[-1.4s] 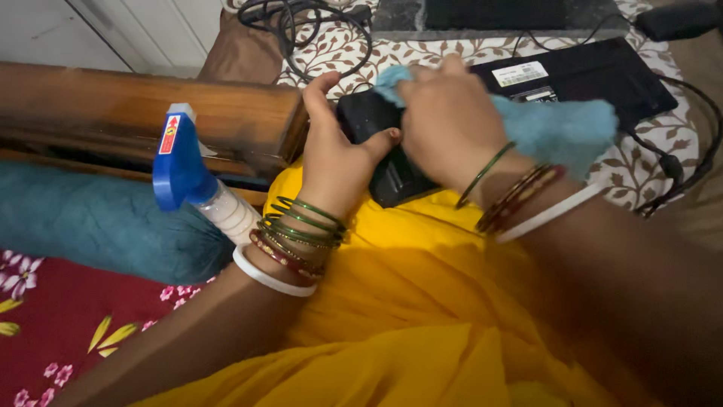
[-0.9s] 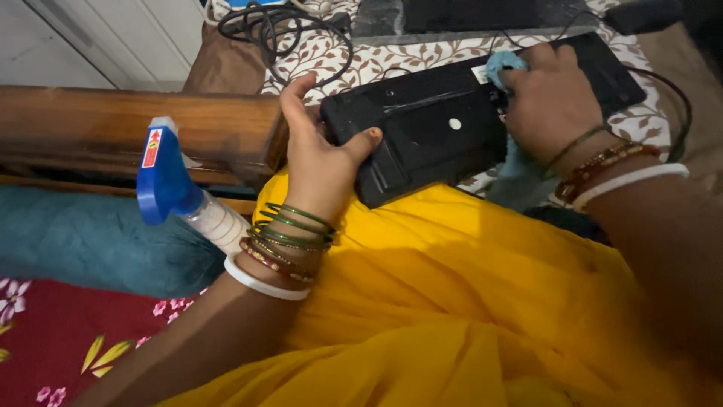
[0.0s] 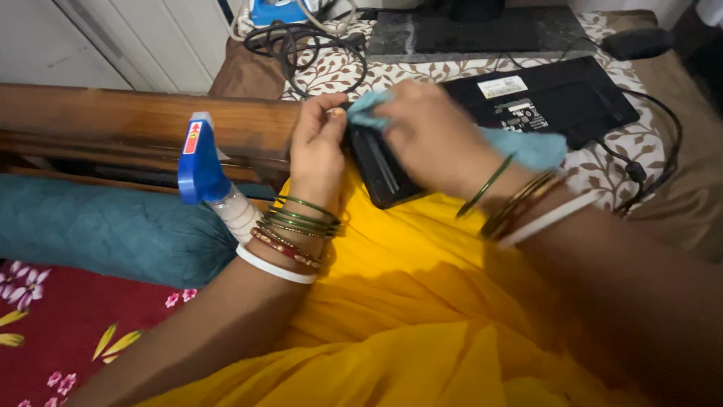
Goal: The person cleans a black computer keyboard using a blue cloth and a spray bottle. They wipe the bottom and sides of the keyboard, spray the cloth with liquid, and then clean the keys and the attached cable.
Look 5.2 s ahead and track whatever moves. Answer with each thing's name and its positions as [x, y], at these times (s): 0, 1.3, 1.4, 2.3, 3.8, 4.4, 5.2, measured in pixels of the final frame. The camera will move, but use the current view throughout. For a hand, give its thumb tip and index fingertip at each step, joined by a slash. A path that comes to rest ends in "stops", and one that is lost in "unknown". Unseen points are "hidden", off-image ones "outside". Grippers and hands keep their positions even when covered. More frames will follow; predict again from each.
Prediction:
blue cleaning cloth: [497, 141] [456, 150] [426, 142] [521, 122] [551, 162] [576, 155] [548, 189]
left hand: [343, 118]/[345, 98] [347, 113]/[336, 96] [344, 114]/[338, 98] [367, 126]/[337, 97] [365, 120]/[337, 92] [365, 121]/[340, 95] [359, 119]/[332, 96]
right hand: [396, 128]/[382, 111] [425, 103]/[423, 90] [401, 108]/[402, 90] [428, 103]/[418, 95] [546, 103]/[536, 88] [578, 103]/[569, 80] [562, 153]/[545, 131]

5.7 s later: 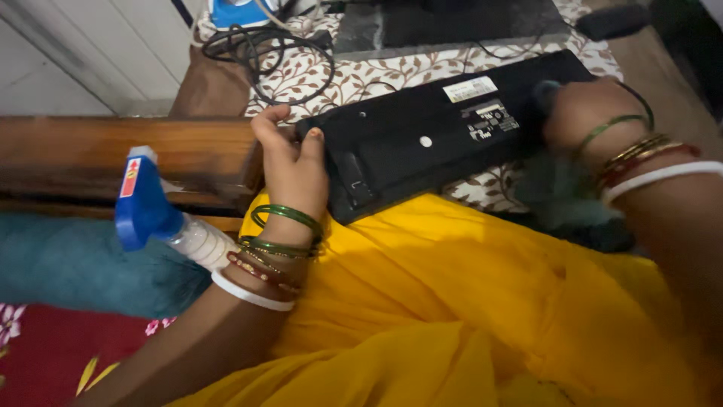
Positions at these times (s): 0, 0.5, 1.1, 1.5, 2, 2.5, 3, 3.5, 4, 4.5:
blue cleaning cloth: [549, 175] [557, 146] [528, 165] [551, 151] [527, 169] [456, 138] [501, 193] [461, 116] [474, 176] [444, 153]
right hand: [557, 124]/[566, 114] [566, 85]/[552, 60] [529, 106]/[519, 87] [478, 131]/[461, 116] [535, 113]/[520, 92] [486, 155]/[456, 135] [432, 186]/[412, 170] [474, 139]/[461, 119] [415, 195]/[378, 176] [470, 177]/[442, 157]

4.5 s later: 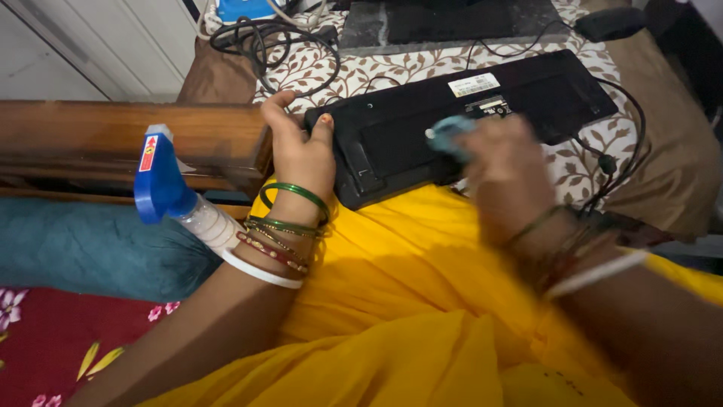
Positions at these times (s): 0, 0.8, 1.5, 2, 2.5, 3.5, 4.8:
black computer keyboard: [463, 124] [470, 120] [474, 123] [486, 129] [479, 126] [451, 131] [459, 131]
blue cleaning cloth: [454, 140] [484, 178] [527, 144] [427, 151] [344, 130] [451, 166] [478, 152]
left hand: [327, 117]/[292, 94] [329, 116]/[297, 92] [333, 114]/[299, 91] [332, 116]/[329, 109] [324, 115]/[329, 104] [329, 132]/[316, 104] [325, 127]/[297, 95]
right hand: [479, 164]/[452, 144] [441, 199]/[409, 185] [542, 164]/[526, 139] [434, 189]/[404, 165] [381, 149]/[339, 136] [441, 114]/[414, 101] [392, 148]/[360, 127]

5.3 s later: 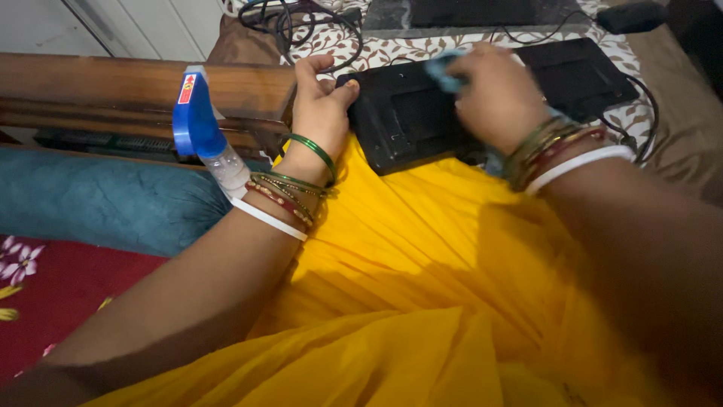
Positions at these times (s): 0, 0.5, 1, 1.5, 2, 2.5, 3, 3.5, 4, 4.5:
black computer keyboard: [490, 102] [499, 98] stops
blue cleaning cloth: [450, 75] [513, 133] [510, 134] [450, 153] [502, 154] [498, 136] [513, 150] [563, 142] [600, 147] [593, 148]
right hand: [466, 94]/[450, 76] [421, 144]/[392, 141] [412, 128]/[382, 109] [440, 138]/[421, 129] [408, 175]/[376, 141] [522, 150]/[510, 136] [470, 167]/[449, 150] [590, 116]/[588, 103] [634, 99]/[631, 82] [631, 95]/[637, 81]

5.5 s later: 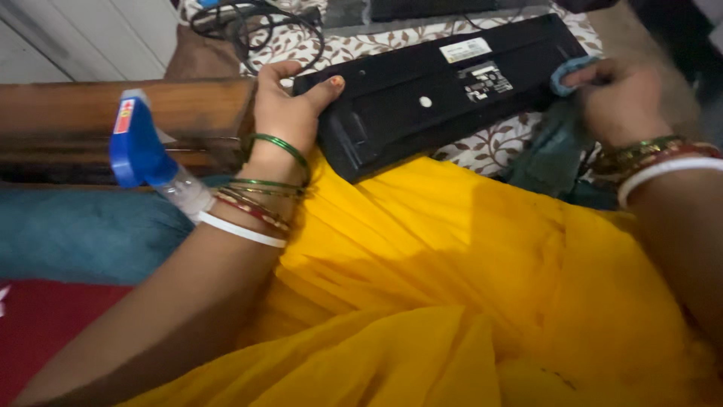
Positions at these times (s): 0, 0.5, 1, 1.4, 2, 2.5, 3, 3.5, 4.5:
black computer keyboard: [454, 93] [477, 107] [495, 117] [506, 105] [522, 92] [464, 112] [461, 99] [462, 94] [456, 88]
blue cleaning cloth: [556, 136] [429, 124] [530, 141] [521, 144] [394, 160] [615, 123] [589, 130] [562, 98] [582, 127]
left hand: [337, 80]/[300, 65] [372, 96]/[360, 67] [392, 132]/[381, 74] [395, 159]/[382, 96] [393, 161]/[399, 111] [324, 120]/[345, 45] [325, 117]/[347, 49] [323, 100]/[336, 26] [320, 90]/[334, 28]
right hand: [583, 87]/[572, 81] [423, 52]/[405, 33] [569, 29]/[549, 7] [418, 114]/[384, 85] [373, 124]/[338, 117] [630, 40]/[619, 13] [644, 75]/[627, 53] [592, 87]/[580, 49] [619, 104]/[623, 85]

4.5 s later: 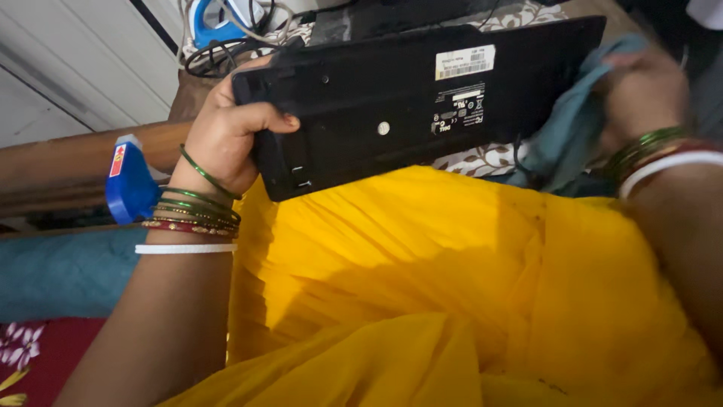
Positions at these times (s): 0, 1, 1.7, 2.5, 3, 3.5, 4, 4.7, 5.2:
blue cleaning cloth: [571, 119] [587, 77] [580, 102] [575, 97] [582, 94] [591, 120] [581, 103] [533, 106] [512, 119]
left hand: [286, 124]/[292, 64] [288, 129]/[298, 63] [290, 128]/[293, 68] [286, 121]/[287, 68] [295, 120]/[299, 68] [294, 115]/[293, 73] [291, 111]/[290, 85] [288, 113]/[290, 94] [289, 116]/[289, 99]
right hand: [604, 92]/[608, 72] [583, 103]/[605, 55] [591, 96]/[604, 61] [577, 115]/[576, 98] [577, 124]/[583, 71] [597, 120]/[599, 111] [585, 127]/[587, 102] [550, 125]/[542, 117] [538, 134]/[523, 130]

